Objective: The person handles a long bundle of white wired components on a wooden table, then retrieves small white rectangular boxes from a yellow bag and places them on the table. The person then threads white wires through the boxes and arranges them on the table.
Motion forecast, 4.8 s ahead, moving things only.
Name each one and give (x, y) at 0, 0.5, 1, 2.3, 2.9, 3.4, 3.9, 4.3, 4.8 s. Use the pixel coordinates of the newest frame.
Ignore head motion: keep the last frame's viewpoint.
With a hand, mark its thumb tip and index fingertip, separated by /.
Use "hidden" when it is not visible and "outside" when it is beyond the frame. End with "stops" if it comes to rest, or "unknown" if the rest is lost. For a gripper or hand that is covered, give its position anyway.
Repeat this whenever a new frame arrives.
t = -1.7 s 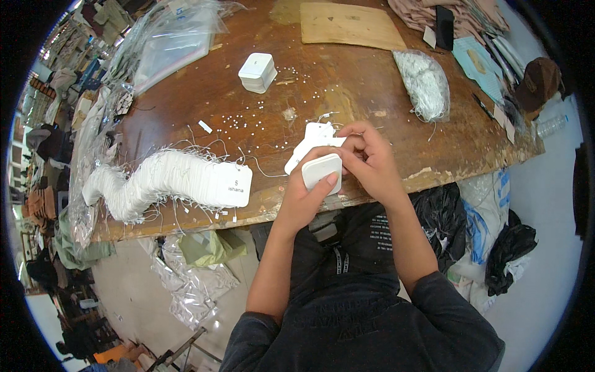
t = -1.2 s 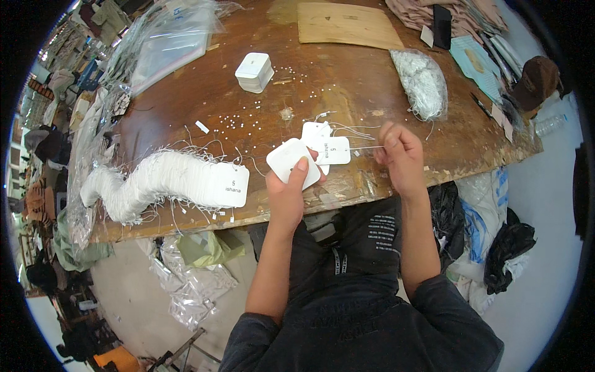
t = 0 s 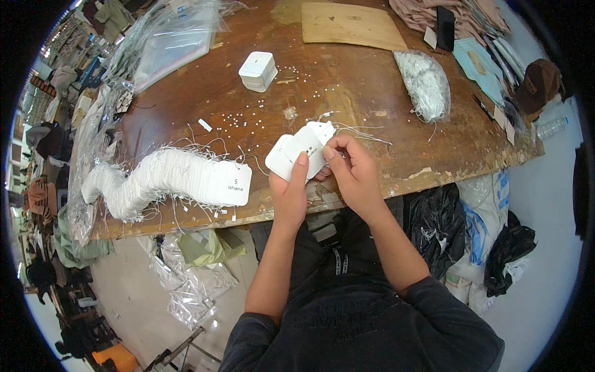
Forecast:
small stack of white tags: (286, 159) (281, 160) (287, 163) (284, 154) (305, 163) (303, 163) (323, 179) (291, 164) (280, 161)
left hand: (303, 156)/(298, 141) (303, 153)/(292, 140) (311, 156)/(305, 150) (294, 147)/(293, 143) (319, 157)/(311, 158) (315, 160)/(310, 156) (336, 180)/(334, 166) (302, 155)/(299, 145) (290, 155)/(296, 147)
right hand: (325, 151)/(325, 152) (325, 150)/(327, 147) (318, 142)/(322, 140) (394, 133)/(398, 134) (418, 118)/(423, 118) (437, 108)/(430, 112) (337, 160)/(336, 155) (397, 128)/(397, 141) (321, 153)/(320, 151)

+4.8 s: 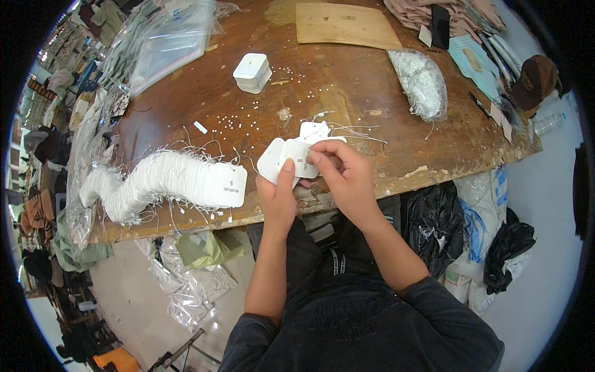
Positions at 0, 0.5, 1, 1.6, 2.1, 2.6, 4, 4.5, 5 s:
small stack of white tags: (275, 162) (274, 164) (276, 169) (315, 185) (339, 193) (264, 160) (302, 158) (298, 160) (293, 161)
white hang tag: (300, 158) (303, 148) (303, 148) (303, 147) (329, 149) (330, 143) stops
left hand: (285, 156)/(291, 147) (294, 156)/(294, 150) (300, 159)/(292, 152) (313, 168)/(310, 156) (325, 177)/(330, 162) (286, 146)/(273, 139) (311, 161)/(311, 152) (308, 156)/(309, 151) (308, 158)/(303, 147)
right hand: (316, 153)/(315, 151) (312, 155)/(315, 154) (311, 153)/(315, 151) (320, 151)/(314, 153) (334, 147)/(334, 159) (427, 127)/(433, 126) (384, 147)/(383, 142) (421, 119)/(418, 121) (340, 143)/(340, 141)

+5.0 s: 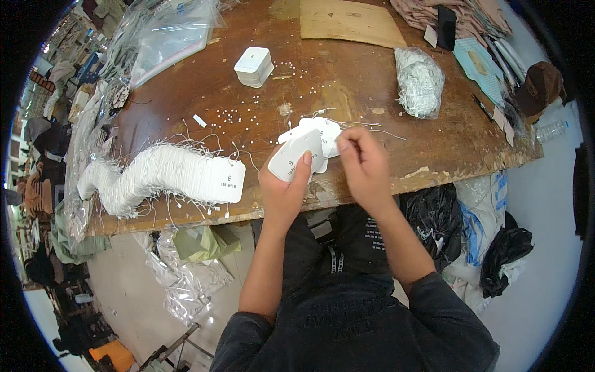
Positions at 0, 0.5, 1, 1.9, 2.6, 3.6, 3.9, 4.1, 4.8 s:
small stack of white tags: (293, 157) (285, 161) (295, 171) (269, 159) (278, 168) (264, 162) (283, 156) (281, 159) (277, 165)
white hang tag: (309, 149) (299, 149) (307, 148) (322, 139) (322, 139) (322, 139) hidden hidden hidden
white hang tag: hidden hidden hidden hidden hidden hidden (296, 158) (300, 152) (295, 146)
left hand: (308, 155)/(303, 143) (306, 157)/(296, 142) (309, 160)/(304, 148) (292, 145)/(276, 136) (291, 155)/(287, 152) (283, 148)/(285, 147) (286, 149)/(292, 144) (290, 150)/(290, 143) (297, 156)/(285, 147)
right hand: (341, 141)/(341, 139) (312, 144)/(315, 143) (315, 143)/(314, 144) (415, 97)/(418, 94) (446, 100)/(447, 95) (367, 134)/(369, 141) (323, 141)/(324, 139) (315, 140)/(313, 135) (303, 146)/(308, 143)

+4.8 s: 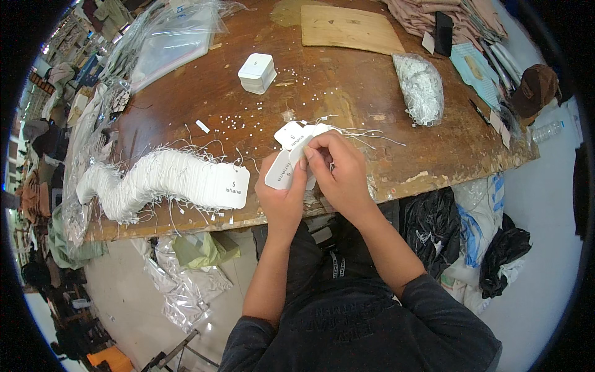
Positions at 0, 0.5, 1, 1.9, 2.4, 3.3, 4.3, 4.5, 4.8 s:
small stack of white tags: (281, 171) (318, 176) (301, 173) (289, 177) (309, 179) (291, 167) (288, 165) (292, 166) (309, 160)
white hang tag: (299, 152) (307, 148) (323, 143) (323, 143) (323, 143) (323, 143) hidden hidden hidden
left hand: (301, 162)/(289, 153) (314, 171)/(314, 155) (312, 170)/(306, 160) (300, 164)/(295, 161) (320, 170)/(317, 163) (298, 164)/(295, 156) (293, 164)/(275, 149) (298, 169)/(287, 157) (313, 176)/(313, 167)
right hand: (308, 152)/(313, 149) (324, 150)/(320, 152) (370, 123)/(374, 130) (407, 112)/(408, 110) (337, 149)/(332, 145) (362, 145)/(373, 152) (314, 154)/(316, 155) (314, 153)/(317, 154) (323, 149)/(317, 153)

